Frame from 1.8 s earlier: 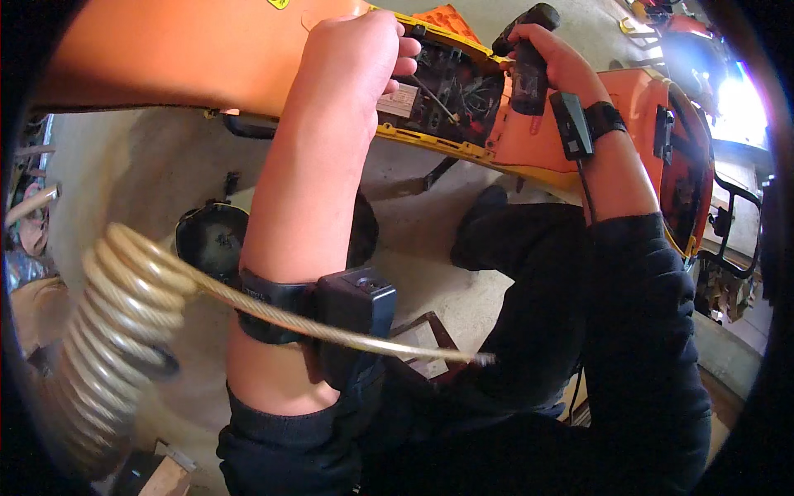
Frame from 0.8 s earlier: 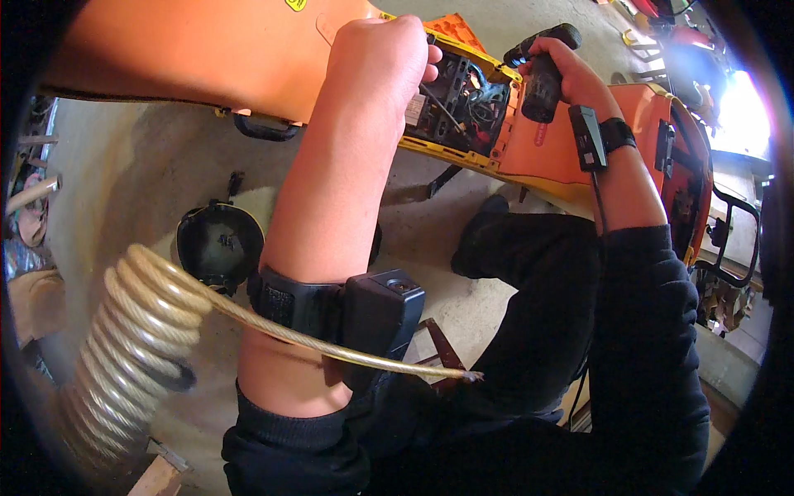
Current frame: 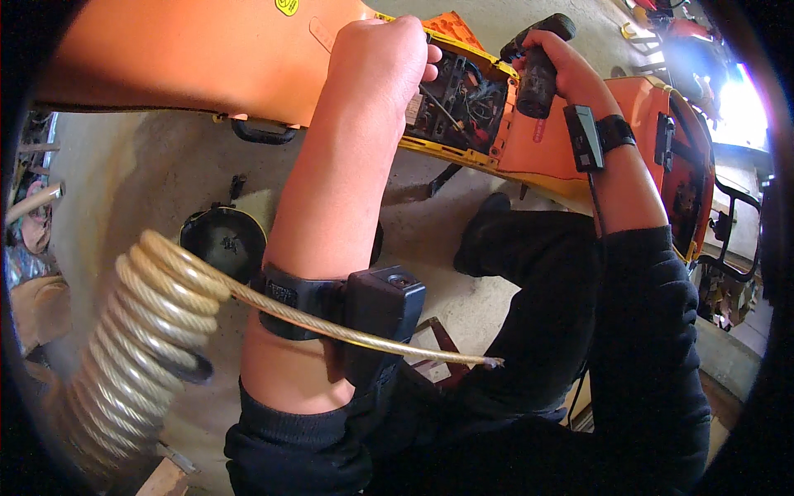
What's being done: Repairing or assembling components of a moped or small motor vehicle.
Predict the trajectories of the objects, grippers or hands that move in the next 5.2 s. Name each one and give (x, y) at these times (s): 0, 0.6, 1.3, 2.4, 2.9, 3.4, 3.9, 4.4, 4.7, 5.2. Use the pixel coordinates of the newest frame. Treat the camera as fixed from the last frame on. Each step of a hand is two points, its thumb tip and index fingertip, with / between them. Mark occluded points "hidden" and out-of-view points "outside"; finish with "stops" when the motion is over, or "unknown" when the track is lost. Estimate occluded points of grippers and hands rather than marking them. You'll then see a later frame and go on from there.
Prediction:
black cordless drill: (538, 58) (538, 56) (546, 163) (520, 220) (514, 194) (517, 187) (561, 134) (541, 62) (550, 68) (553, 67)
left hand: (418, 33)/(424, 40) (420, 35)/(426, 41) (427, 58)/(428, 66) (481, 55)/(472, 55) (229, 255)/(233, 260) (183, 244)/(191, 233) (450, 75)/(469, 75) (339, 55)/(356, 52) (387, 43)/(404, 47) (407, 45)/(421, 48)
right hand: (530, 57)/(524, 42) (530, 50)/(524, 44) (530, 171)/(526, 168) (528, 249)/(524, 234) (511, 220)/(508, 215) (511, 211)/(507, 216) (547, 128)/(540, 144) (537, 42)/(533, 56) (544, 50)/(540, 62) (543, 54)/(542, 67)

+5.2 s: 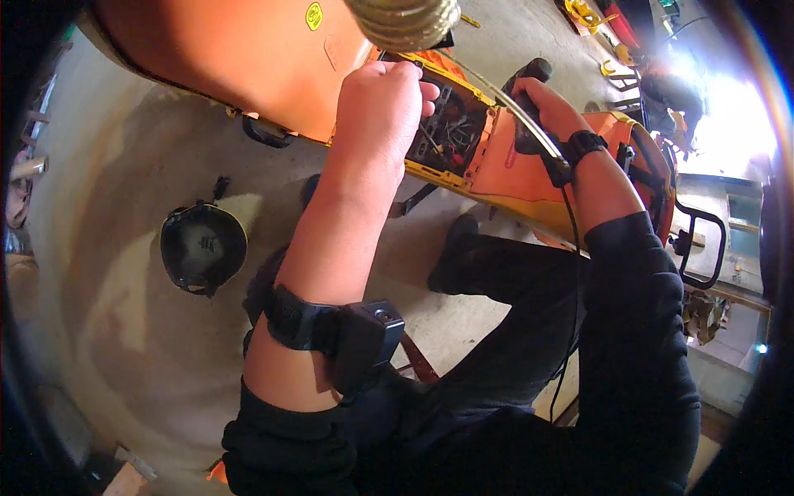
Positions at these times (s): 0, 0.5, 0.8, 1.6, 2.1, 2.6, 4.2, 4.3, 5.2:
black cordless drill: (528, 99) (525, 100) (524, 94) (532, 96) (529, 91) (532, 92) (480, 257) (478, 258) (486, 278)
left hand: (413, 71)/(422, 75) (408, 72)/(420, 81) (401, 65)/(414, 72) (409, 62)/(420, 70) (404, 64)/(413, 71) (407, 63)/(417, 68) (413, 100)/(409, 108) (414, 103)/(409, 111) (425, 121)/(435, 114)
right hand: (521, 87)/(519, 99) (523, 83)/(515, 88) (522, 75)/(514, 84) (528, 75)/(521, 84) (525, 73)/(519, 83) (528, 80)/(521, 81) (489, 279)/(485, 268) (488, 282)/(484, 269) (507, 300)/(502, 285)

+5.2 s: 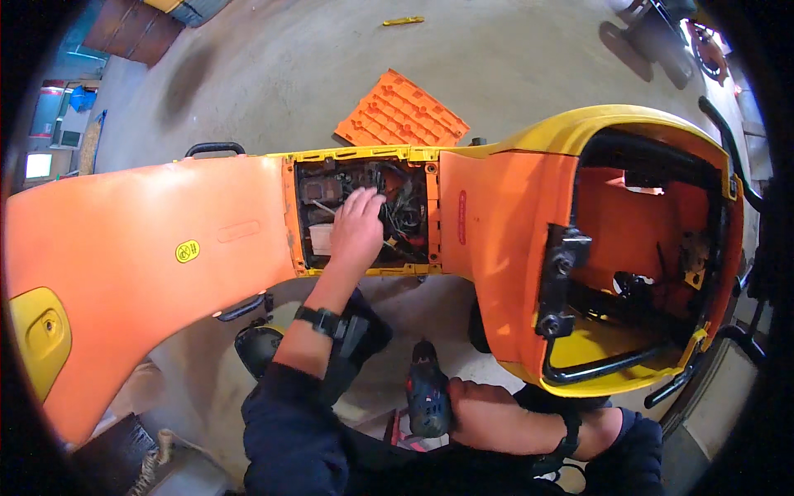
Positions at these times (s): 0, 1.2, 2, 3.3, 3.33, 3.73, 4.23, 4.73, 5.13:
black cordless drill: (429, 396) (430, 397) (437, 356) (454, 370) (452, 370) (451, 363) (450, 369) (456, 364) (460, 365)
left hand: (372, 218)/(382, 202) (361, 225)/(380, 204) (502, 351)/(532, 333) (269, 319)/(286, 316) (274, 309)/(287, 305) (378, 261)/(387, 262) (391, 253)/(395, 247) (391, 262)/(398, 255) (361, 256)/(356, 247)
right hand: (449, 418)/(455, 397) (455, 416)/(458, 400) (438, 387)/(449, 360) (449, 394)/(462, 375) (449, 394)/(463, 374) (450, 386)/(461, 372) (449, 394)/(456, 374) (458, 390)/(465, 369) (463, 390)/(468, 370)

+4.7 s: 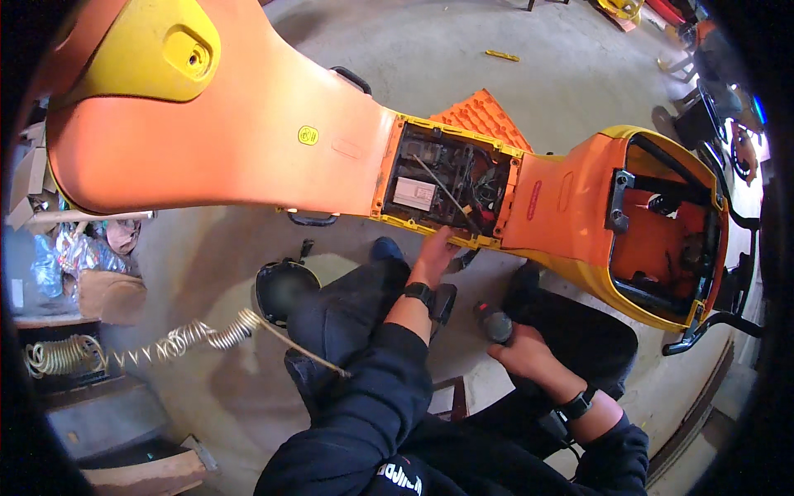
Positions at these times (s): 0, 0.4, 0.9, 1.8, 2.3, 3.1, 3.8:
left hand: (455, 231)/(461, 228) (426, 221)/(421, 215) (427, 224)/(420, 215) (394, 224)/(388, 210) (397, 215)/(392, 212) (468, 248)/(467, 238) (469, 251)/(466, 238)

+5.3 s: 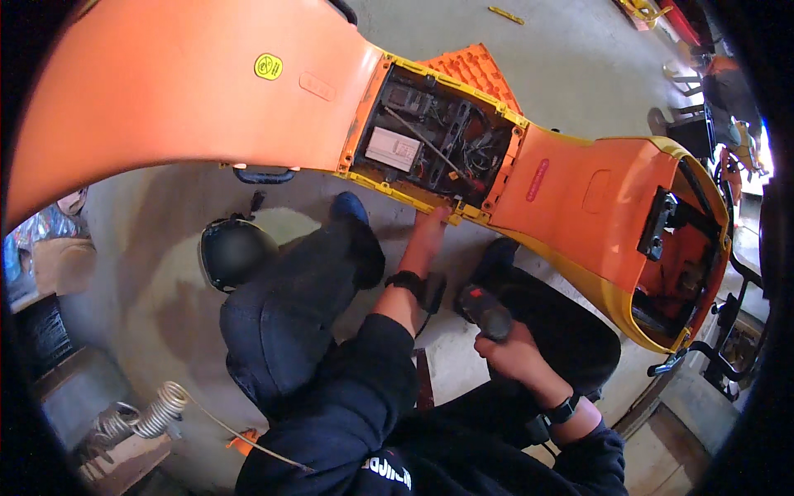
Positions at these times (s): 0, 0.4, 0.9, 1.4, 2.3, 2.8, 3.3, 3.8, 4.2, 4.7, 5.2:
black cordless drill: (488, 315) (490, 315) (491, 315) (480, 321) (465, 317) (454, 307) (386, 254) (358, 254) (363, 257) (365, 274) (365, 274)
long thin metal wrench rod: (426, 141) (426, 141) (426, 141) (426, 141) (469, 157) (314, 392) (253, 417) (241, 433) (281, 439) (357, 441) (467, 424)
left hand: (448, 213)/(443, 196) (436, 200)/(414, 199) (431, 207)/(413, 205) (444, 181)/(430, 166) (481, 200)/(506, 191) (308, 401)/(310, 391) (245, 401)/(240, 393) (236, 409)/(231, 403) (231, 400)/(225, 397) (272, 438)/(271, 428) (317, 419)/(363, 455)
right hand: (481, 342)/(484, 335) (485, 341)/(489, 333) (484, 344)/(489, 327) (474, 347)/(482, 329) (455, 343)/(463, 330) (440, 318)/(454, 306) (389, 254)/(390, 239) (356, 260)/(347, 244) (362, 262)/(353, 245) (330, 289)/(342, 283) (521, 448)/(506, 433)

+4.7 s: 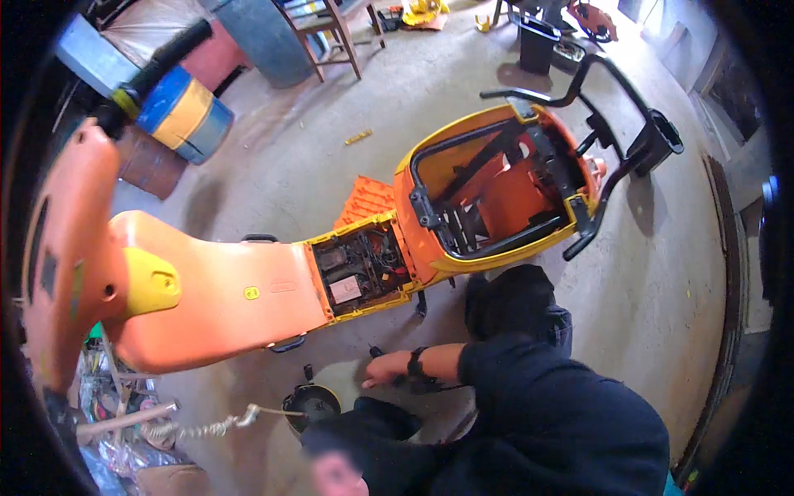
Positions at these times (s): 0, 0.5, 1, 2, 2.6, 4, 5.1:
long thin metal wrench rod: (398, 456) (444, 408) (482, 366) (641, 199) (625, 180) (631, 138) (626, 136)
left hand: (335, 459)/(337, 457) (310, 396)/(334, 407) (387, 374)/(409, 376) (478, 368)/(476, 365) (467, 372)/(467, 369) stops
right hand: (368, 387)/(378, 381) (489, 391)/(488, 391) (536, 333)/(523, 337) (706, 137)/(672, 155) (672, 112)/(637, 132) (639, 116)/(620, 128) (630, 128)/(610, 156)

